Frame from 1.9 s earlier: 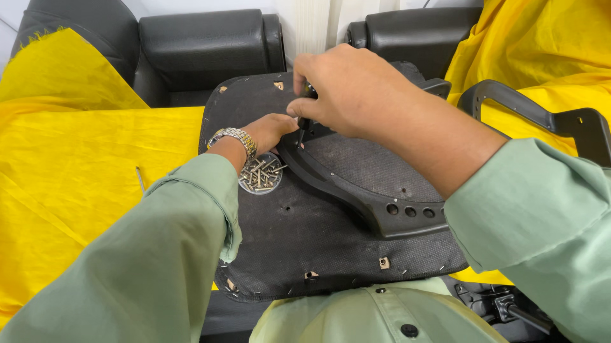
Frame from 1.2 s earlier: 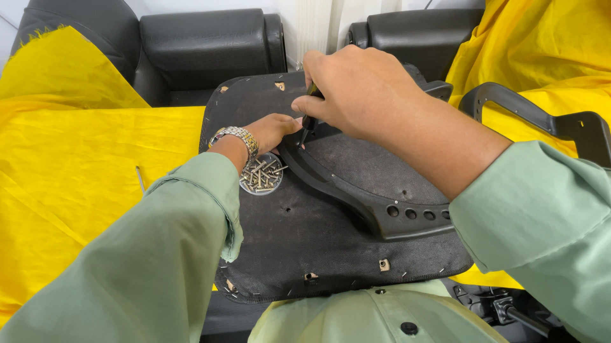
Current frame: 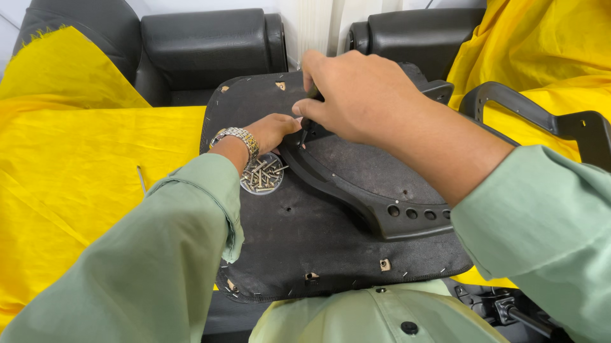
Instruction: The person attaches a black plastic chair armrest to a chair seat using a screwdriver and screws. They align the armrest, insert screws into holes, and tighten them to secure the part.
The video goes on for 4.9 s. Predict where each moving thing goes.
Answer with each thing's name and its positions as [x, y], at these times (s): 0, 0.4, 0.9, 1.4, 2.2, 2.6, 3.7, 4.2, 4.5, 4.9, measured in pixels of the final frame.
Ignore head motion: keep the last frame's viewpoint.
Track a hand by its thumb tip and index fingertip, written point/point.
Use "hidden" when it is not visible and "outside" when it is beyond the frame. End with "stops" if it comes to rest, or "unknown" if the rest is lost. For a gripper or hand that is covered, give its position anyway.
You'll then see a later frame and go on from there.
right hand: [302, 112]/[316, 81] [304, 109]/[311, 85] [316, 119]/[311, 92] [312, 114]/[299, 85] [306, 108]/[316, 88] [308, 116]/[305, 92] [308, 109]/[287, 83] [315, 106]/[301, 76] [301, 103]/[318, 77] [303, 108]/[298, 84]

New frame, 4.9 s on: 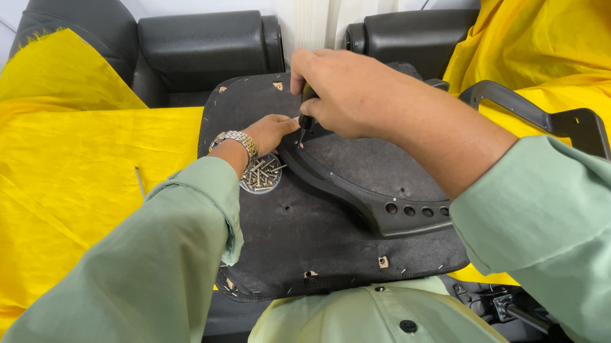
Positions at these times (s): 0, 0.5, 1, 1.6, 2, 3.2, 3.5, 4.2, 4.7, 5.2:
black plastic chair armrest: [379, 207] [379, 207] [379, 207] [379, 207] [365, 208] [304, 132] [317, 111] [350, 99] [378, 110] [385, 110]
black-handled screwdriver: [306, 113] [307, 114] [324, 94] [380, 166] [370, 161] [357, 158] [371, 170] [369, 161] [376, 169] [383, 159]
long silver screw: [279, 167] [279, 167] [279, 167] [279, 167] [279, 167] [279, 167] [279, 167] [279, 167] [276, 160] [274, 153]
left hand: [299, 119]/[301, 136] [300, 120]/[300, 138] [301, 118]/[297, 133] [287, 97]/[287, 90] [364, 233]/[366, 211] [346, 195]/[292, 173] [325, 169]/[293, 145] [324, 199]/[295, 156] [294, 164]/[289, 130] [254, 154]/[249, 146]
right hand: [302, 107]/[297, 84] [310, 109]/[292, 83] [327, 70]/[341, 58] [405, 188]/[399, 166] [402, 188]/[405, 177] [372, 176]/[372, 152] [363, 187]/[359, 181] [357, 189]/[362, 175] [360, 199]/[372, 186] [378, 191]/[378, 168]

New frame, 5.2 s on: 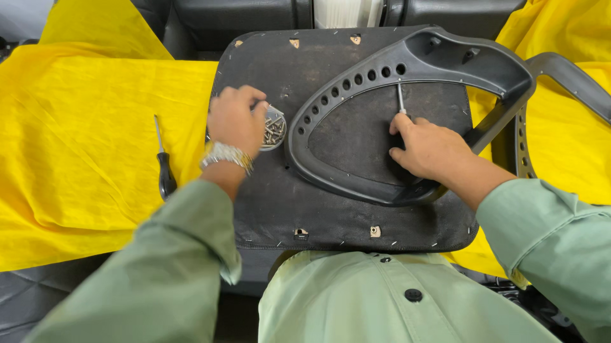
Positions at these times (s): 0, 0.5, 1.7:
black-handled screwdriver: [403, 122] [390, 123] [382, 126]
left hand: [269, 108]/[264, 100] [283, 101]/[258, 106] [274, 109]/[271, 110]
right hand: [393, 155]/[397, 131] [385, 160]/[387, 142] [377, 164]/[380, 147]

